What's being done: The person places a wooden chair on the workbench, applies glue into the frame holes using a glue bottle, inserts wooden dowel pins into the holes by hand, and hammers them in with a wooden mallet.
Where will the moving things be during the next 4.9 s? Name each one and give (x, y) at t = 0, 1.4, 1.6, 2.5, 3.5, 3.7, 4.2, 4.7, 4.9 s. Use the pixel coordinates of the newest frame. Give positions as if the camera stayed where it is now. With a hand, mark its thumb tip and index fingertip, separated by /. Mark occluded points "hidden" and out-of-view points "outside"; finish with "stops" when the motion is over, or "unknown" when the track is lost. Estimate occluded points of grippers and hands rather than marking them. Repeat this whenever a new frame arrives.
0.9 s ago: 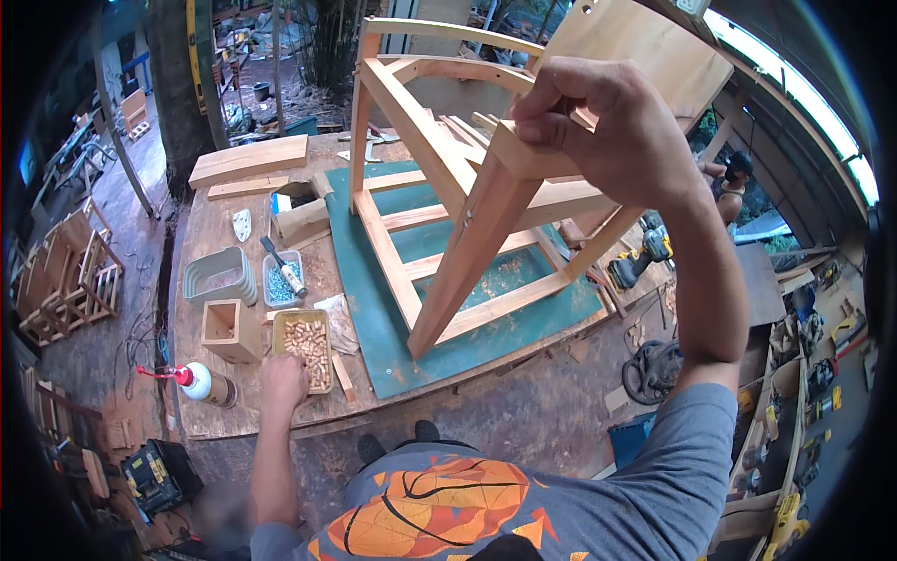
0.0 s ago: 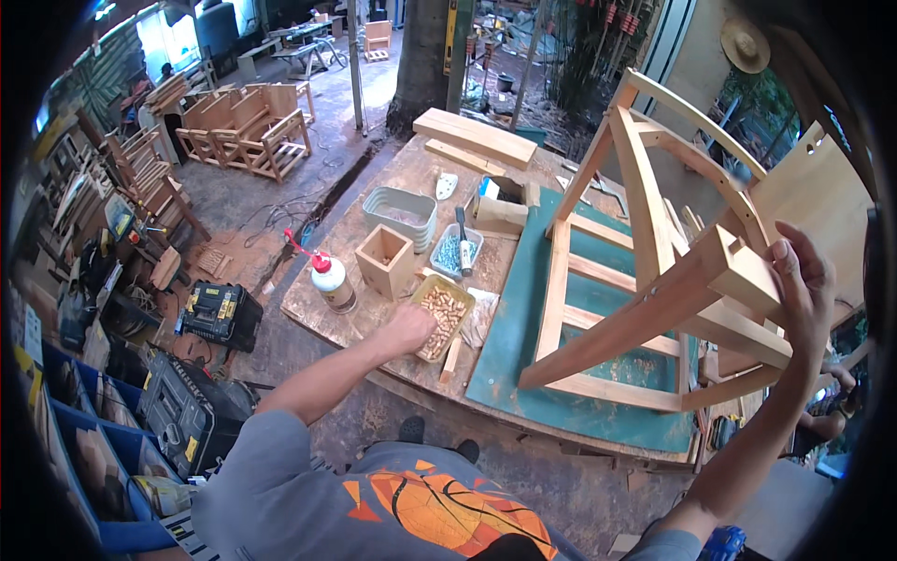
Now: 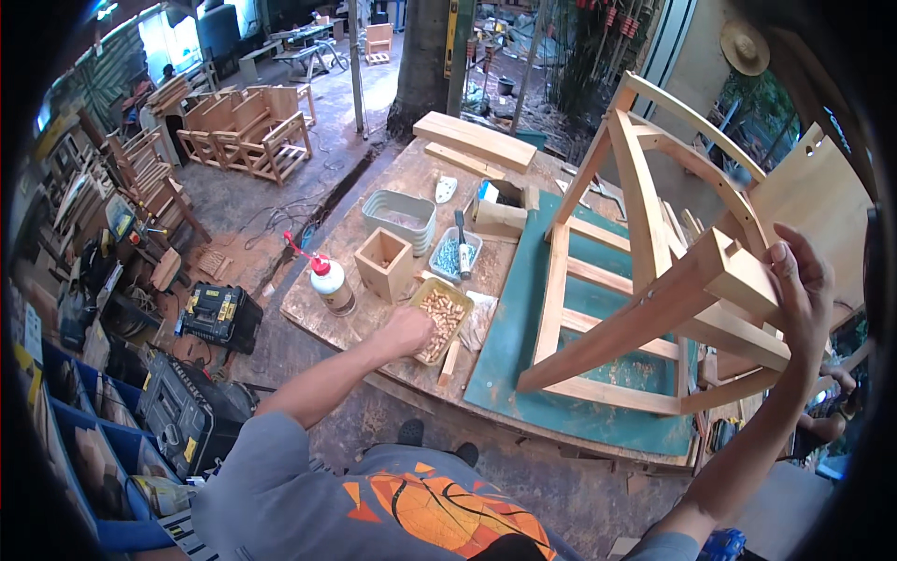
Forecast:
small wooden dowel pin: hidden (568, 305) (532, 306) (645, 292) (640, 288) stops
left hand: (419, 335)/(413, 336) (561, 309)/(561, 297) (528, 315)/(535, 303) (629, 298)/(636, 286) (603, 281)/(617, 254) (446, 299)/(449, 291) (435, 316)/(429, 315) (539, 331)/(543, 324) (551, 321)/(558, 310)
right hand: (770, 239)/(765, 227) (777, 240)/(779, 223) (773, 241)/(778, 219) (771, 233)/(778, 217) (790, 222)/(789, 209) (788, 226)/(789, 211) (789, 258)/(790, 234) (791, 244)/(789, 234) (781, 228)/(778, 221)

